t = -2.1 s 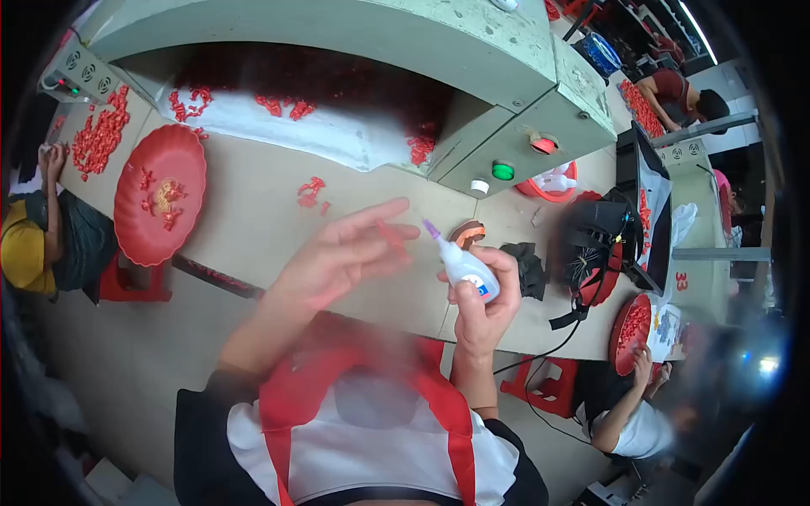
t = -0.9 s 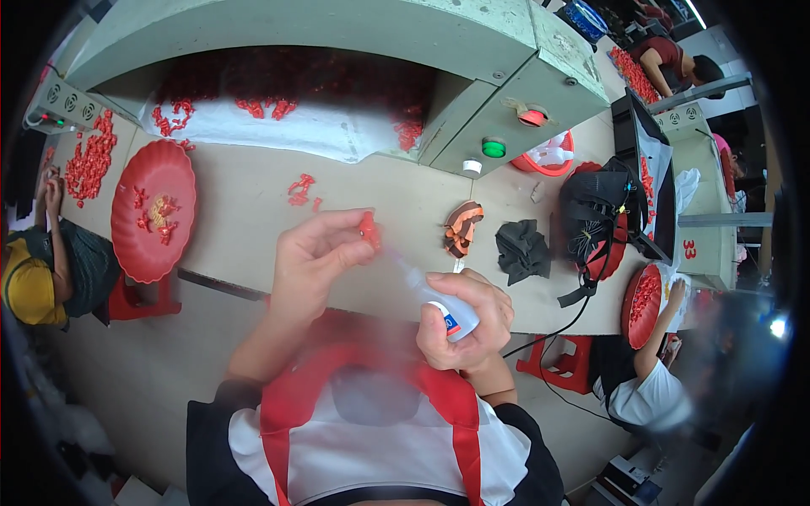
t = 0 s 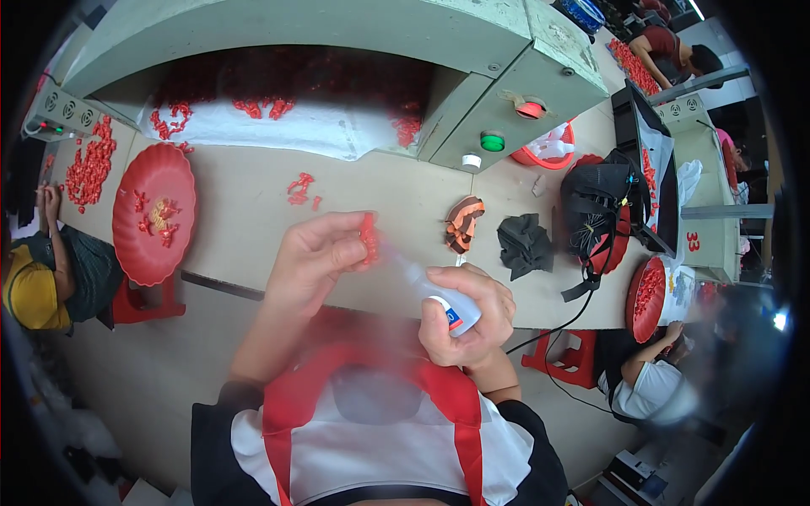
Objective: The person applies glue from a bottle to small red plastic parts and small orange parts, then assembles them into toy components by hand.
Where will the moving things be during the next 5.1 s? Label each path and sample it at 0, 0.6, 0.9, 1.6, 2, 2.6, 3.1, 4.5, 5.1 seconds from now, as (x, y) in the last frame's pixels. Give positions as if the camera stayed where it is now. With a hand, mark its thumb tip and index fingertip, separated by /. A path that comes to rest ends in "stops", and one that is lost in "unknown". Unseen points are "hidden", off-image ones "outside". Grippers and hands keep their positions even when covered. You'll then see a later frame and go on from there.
white glue bottle with purple nozzle: (449, 305) (381, 187) (371, 93) (427, 236) (409, 268) (406, 278) (435, 243) (440, 249) (464, 238)
red plastic toy figure: (368, 238) (302, 204) (291, 213) (354, 214) (356, 218) (352, 222) (364, 226) (371, 258) (381, 243)
left hand: (359, 246)/(370, 217) (298, 214)/(300, 190) (284, 219)/(286, 197) (346, 227)/(349, 199) (352, 231)/(350, 205) (350, 240)/(352, 211) (354, 240)/(357, 217) (357, 265)/(378, 245) (360, 242)/(389, 228)
right hand: (426, 298)/(438, 272) (372, 194)/(374, 173) (369, 100)/(379, 93) (374, 233)/(381, 216) (368, 241)/(378, 231) (371, 245)/(378, 237) (387, 246)/(387, 232) (397, 258)/(407, 251) (455, 234)/(466, 229)

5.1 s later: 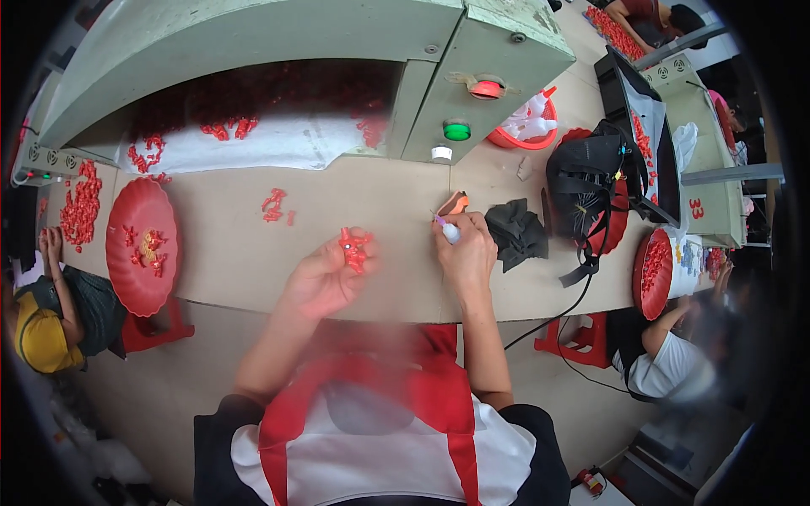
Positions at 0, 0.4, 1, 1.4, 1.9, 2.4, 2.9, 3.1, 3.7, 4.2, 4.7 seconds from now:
white glue bottle with purple nozzle: (449, 231) (422, 278) (449, 264) (444, 263) (478, 240) (405, 331) (397, 326) (397, 324) (397, 323) (396, 322) (310, 212)
red plastic toy figure: (353, 250) (361, 248) (383, 261) (382, 261) (363, 250) (331, 245) (329, 249) (329, 248) (332, 247) (325, 252) (250, 263)
orange and brown striped cloth: (452, 206) (386, 230) (396, 260) (388, 262) (375, 220) stops
left hand: (331, 252)/(361, 234) (361, 258)/(362, 231) (386, 267)/(377, 243) (374, 266)/(372, 248) (363, 265)/(361, 231) (340, 263)/(334, 231) (342, 267)/(329, 240) (341, 267)/(327, 240) (339, 266)/(328, 239) (336, 267)/(322, 243) (260, 276)/(252, 252)
right hand: (440, 229)/(450, 222) (387, 260)/(385, 244) (420, 253)/(409, 250) (415, 254)/(403, 250) (450, 242)/(470, 203) (389, 322)/(391, 292) (380, 315)/(377, 288) (379, 315)/(376, 288) (386, 315)/(377, 289) (383, 312)/(375, 285) (311, 221)/(302, 202)

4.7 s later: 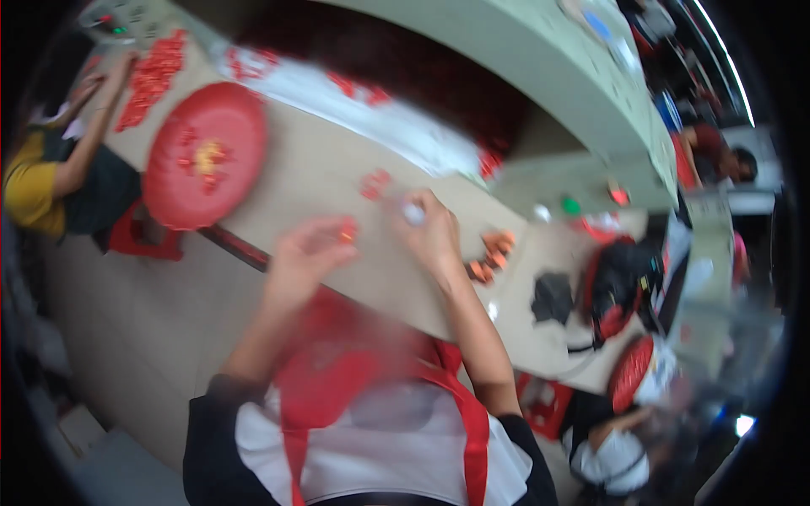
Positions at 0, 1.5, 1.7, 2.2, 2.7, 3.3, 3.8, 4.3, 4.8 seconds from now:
white glue bottle with purple nozzle: (413, 213) (500, 266) (509, 277) (508, 296) (507, 300) (492, 306) (497, 300) (494, 288) (482, 302)
red plastic toy figure: (347, 231) (426, 244) (450, 251) (455, 257) (454, 261) (457, 269) (459, 271) (449, 280) (447, 274)
small red plastic limb piece: hidden (455, 262) (465, 270) (471, 267) (465, 272) (460, 272) (459, 276) hidden hidden
left hand: (352, 249)/(352, 222) (414, 262)/(419, 229) (435, 271)/(439, 236) (441, 273)/(446, 239) (439, 276)/(447, 244) (436, 276)/(453, 251) (438, 282)/(457, 254) (431, 293)/(445, 266) (415, 248)/(444, 260)
right hand: (409, 221)/(409, 200) (457, 264)/(461, 249) (471, 275)/(474, 264) (473, 275)/(481, 267) (467, 284)/(474, 276) (467, 285)/(475, 279) (463, 286)/(476, 281) (447, 299)/(470, 280) (437, 303)/(464, 264)

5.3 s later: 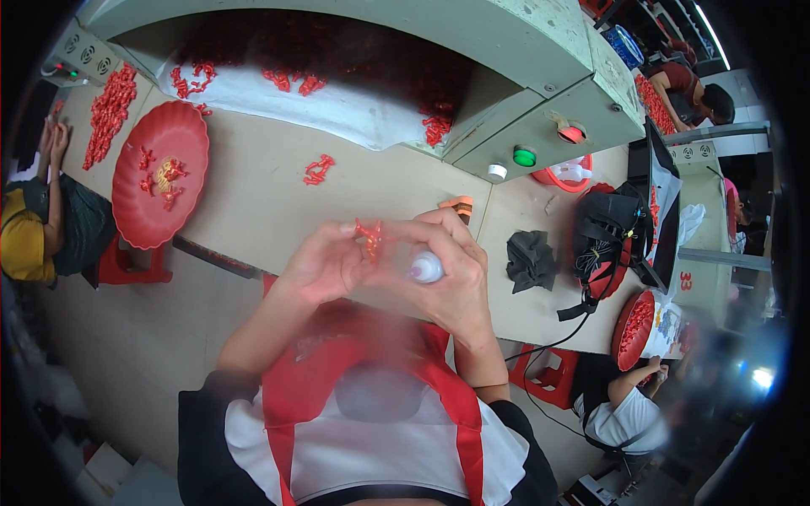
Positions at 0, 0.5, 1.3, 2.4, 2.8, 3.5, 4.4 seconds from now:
white glue bottle with purple nozzle: (425, 267) (427, 268) (421, 265) (460, 271) (456, 246) (466, 298) (466, 300)
red plastic toy figure: (370, 239) (365, 238) (347, 233) (176, 152) stops
red plastic toy figure: hidden hidden hidden hidden (380, 189) (399, 206) (400, 209)
left hand: (344, 218)/(381, 221) (336, 215)/(373, 219) (323, 214)/(356, 213) (311, 79)/(305, 60) (355, 179)/(376, 165) (379, 197)/(403, 191) (381, 203)/(404, 197)
right hand: (377, 278)/(396, 228) (380, 277)/(399, 230) (376, 268)/(393, 228) (427, 268)/(441, 249) (434, 253)/(456, 219) (446, 293)/(468, 263) (442, 296)/(459, 268)

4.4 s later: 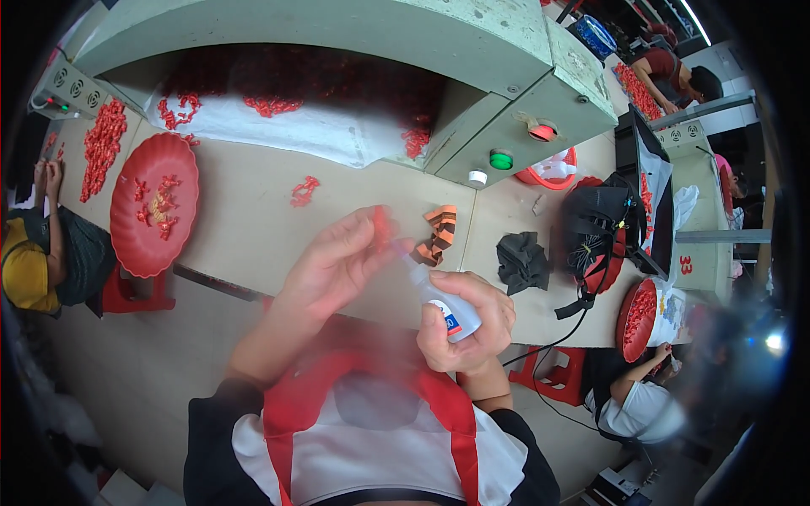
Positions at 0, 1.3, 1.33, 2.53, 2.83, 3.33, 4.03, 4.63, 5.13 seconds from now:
white glue bottle with purple nozzle: (449, 307) (380, 182) (377, 176) (435, 261) (419, 279) (434, 266) (440, 239) (429, 219) (415, 227)
red plastic toy figure: (381, 224) (298, 194) (296, 194) (372, 223) (372, 224) (369, 232) (367, 252) (359, 244) (354, 254)
left hand: (361, 220)/(384, 212) (282, 199)/(298, 183) (278, 200)/(293, 184) (363, 232)/(369, 208) (364, 234)/(369, 211) (361, 242)/(368, 221) (357, 257)/(377, 233) (338, 253)/(368, 238) (334, 258)/(359, 238)
right hand: (426, 305)/(439, 277) (384, 205)/(381, 185) (373, 188)/(371, 169) (392, 245)/(398, 233) (390, 245)/(397, 238) (400, 250)/(397, 240) (392, 255)/(396, 246) (385, 245)/(401, 228) (377, 252)/(386, 230)

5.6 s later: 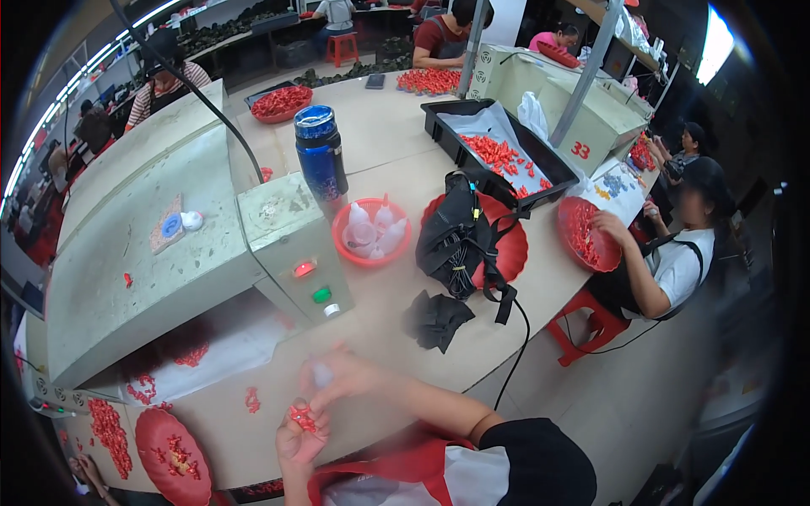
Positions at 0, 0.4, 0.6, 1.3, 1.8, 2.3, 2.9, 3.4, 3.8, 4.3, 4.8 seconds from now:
white glue bottle with purple nozzle: (321, 373) (344, 359) (360, 354) (345, 425) (340, 426) (342, 427) (340, 424) (338, 424) (330, 417) (321, 409) (257, 376)
red plastic toy figure: (301, 416) (304, 403) (297, 392) (281, 399) (282, 403) (282, 404) (282, 404) (282, 405) (277, 408) (264, 410) (227, 435)
left hand: (290, 423)/(300, 405) (293, 408)/(296, 393) (296, 399)/(294, 383) (295, 407)/(274, 393) (297, 412)/(276, 397) (296, 412)/(276, 398) (297, 412)/(278, 398) (296, 413)/(275, 398) (291, 418)/(273, 403) (276, 420)/(259, 407) (237, 443)/(223, 432)
right hand: (313, 408)/(305, 390) (328, 381)/(323, 363) (348, 370)/(337, 350) (338, 424)/(322, 409) (328, 426)/(312, 414) stops

